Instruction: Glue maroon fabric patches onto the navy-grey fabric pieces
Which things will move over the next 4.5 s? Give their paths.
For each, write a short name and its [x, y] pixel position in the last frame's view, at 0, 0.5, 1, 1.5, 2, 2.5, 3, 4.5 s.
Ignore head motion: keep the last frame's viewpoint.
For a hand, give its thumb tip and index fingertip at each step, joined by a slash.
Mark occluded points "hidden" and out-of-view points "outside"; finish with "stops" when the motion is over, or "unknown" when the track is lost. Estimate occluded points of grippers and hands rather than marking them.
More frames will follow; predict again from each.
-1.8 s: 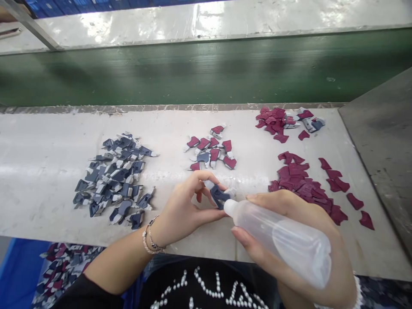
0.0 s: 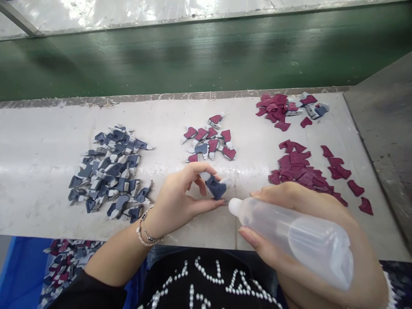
translucent glue bottle: [295, 238] [297, 220] [301, 218] [306, 218] [312, 206] [227, 208] stops
navy-grey fabric piece: [216, 187] [215, 185] [216, 188] [217, 189] [204, 175] [202, 167] [204, 170] [211, 175]
maroon fabric patch: hidden hidden hidden hidden hidden hidden [276, 176] [218, 172]
left hand: [225, 202]/[216, 175] [227, 202]/[215, 175] [228, 208]/[216, 176] [229, 209]/[217, 177] [217, 188]/[204, 165] [213, 175]/[200, 159] [219, 181]/[203, 165] [214, 182]/[212, 171]
right hand: [240, 220]/[262, 219] [245, 209]/[263, 205] [247, 209]/[265, 200] [249, 207]/[269, 198] [262, 224]/[275, 182] [227, 220]/[219, 200] [278, 180]/[267, 174] [224, 164]/[219, 164]

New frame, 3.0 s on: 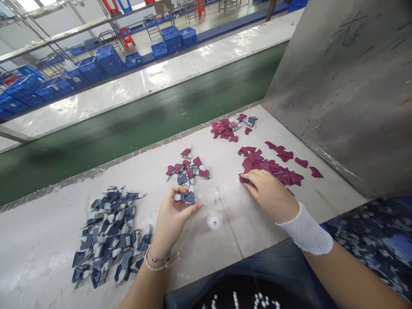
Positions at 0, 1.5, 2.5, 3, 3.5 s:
navy-grey fabric piece: [187, 197] [193, 199] [195, 195] [196, 198] [200, 199]
maroon fabric patch: [244, 179] [200, 196] [199, 202] [201, 204] [206, 205]
left hand: [200, 201]/[186, 193] [196, 203]/[189, 196] [197, 205]/[192, 198] [199, 206]/[194, 196] [200, 209]/[197, 198]
right hand: [246, 181]/[239, 180] [194, 187]/[194, 188] [196, 190]/[192, 192] [196, 190]/[206, 201] [203, 195]/[210, 204]

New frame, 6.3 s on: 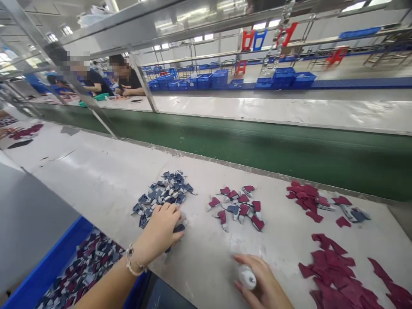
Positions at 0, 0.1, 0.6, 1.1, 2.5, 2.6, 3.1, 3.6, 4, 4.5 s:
translucent glue bottle: [247, 276] [246, 271] [294, 237] [307, 262] [294, 274] [293, 276] [289, 277] [292, 280] [299, 293] [297, 290]
navy-grey fabric piece: [179, 227] [183, 227] [237, 221] [243, 231] [246, 241] [246, 241] [246, 240] [246, 243] [243, 238] [246, 246]
left hand: [182, 229]/[180, 223] [186, 227]/[183, 227] [244, 215]/[240, 202] [252, 245]/[239, 215] [255, 257]/[247, 233] [253, 257]/[247, 233] [254, 260]/[248, 233] [256, 262]/[249, 236] [248, 252]/[244, 228] [251, 263]/[248, 239]
right hand: [239, 281]/[233, 260] [240, 273]/[235, 251] [290, 237]/[281, 216] [295, 272]/[286, 232] [262, 247]/[279, 254] [259, 248]/[277, 254] [258, 250]/[275, 254] [261, 253]/[278, 257] [260, 259]/[278, 264] [261, 259]/[277, 261]

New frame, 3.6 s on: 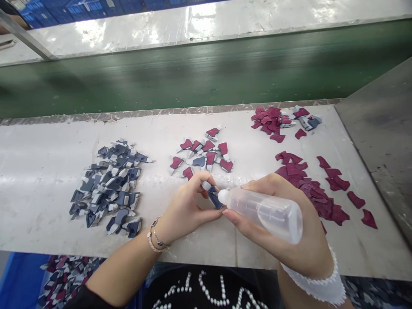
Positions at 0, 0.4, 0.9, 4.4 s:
translucent glue bottle: [263, 213] [270, 222] [268, 220] [230, 226]
navy-grey fabric piece: [214, 196] [211, 192] [214, 198] [211, 187]
left hand: [226, 210]/[216, 188] [218, 202]/[209, 181] [222, 211]/[215, 191] [229, 201]/[212, 177]
right hand: [227, 208]/[247, 206] [228, 217]/[248, 214] [228, 216]/[247, 211] [263, 182]/[264, 174]

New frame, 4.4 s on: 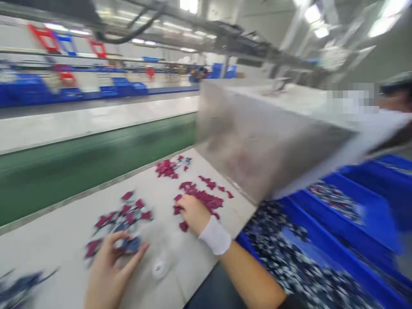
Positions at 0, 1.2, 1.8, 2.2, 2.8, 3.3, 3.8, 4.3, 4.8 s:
navy-grey fabric piece: [131, 245] [141, 237] [140, 239] [142, 236] [154, 238] [150, 238] [153, 241] [152, 238] [144, 241]
maroon fabric patch: [177, 209] [143, 234] [142, 232] [143, 235] [152, 245] [148, 245] [150, 248] [151, 243] hidden
left hand: [148, 244]/[132, 236] [136, 240]/[127, 234] [135, 239]/[128, 231] [134, 242]/[128, 234] [144, 245]/[142, 239] [144, 243]/[140, 240] [146, 246]/[142, 242] [146, 245]/[145, 242] [144, 243]/[146, 242]
right hand: [171, 212]/[172, 206] [128, 230]/[140, 228] [126, 229]/[140, 225] [130, 233]/[131, 233] [141, 237]/[138, 239] [145, 233]/[134, 235] [145, 237]/[140, 242] [141, 236]/[146, 240] [134, 234]/[147, 237]

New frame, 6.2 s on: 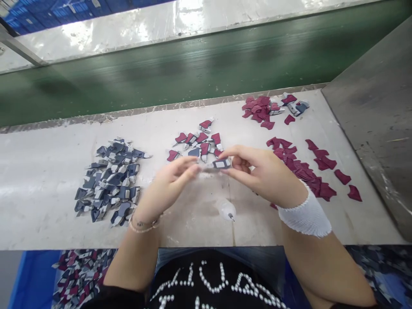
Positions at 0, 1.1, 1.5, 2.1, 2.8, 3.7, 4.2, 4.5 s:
translucent glue bottle: [227, 209] [257, 176] [252, 159] [278, 169] [272, 167] [284, 166] [278, 182] [274, 192]
navy-grey fabric piece: hidden [173, 193] [200, 158] [200, 169] [214, 164] [214, 183] [207, 175] [212, 183]
left hand: [198, 167]/[201, 163] [173, 198]/[170, 192] [195, 148]/[197, 149] [209, 175]/[212, 154] [217, 175]/[219, 161] [225, 194]/[217, 180] [218, 187]/[208, 170] [224, 196]/[215, 179]
right hand: [223, 170]/[215, 161] [251, 179]/[244, 163] [251, 167]/[238, 154] [248, 179]/[258, 161] [244, 182]/[242, 156] [252, 182]/[252, 154] unknown

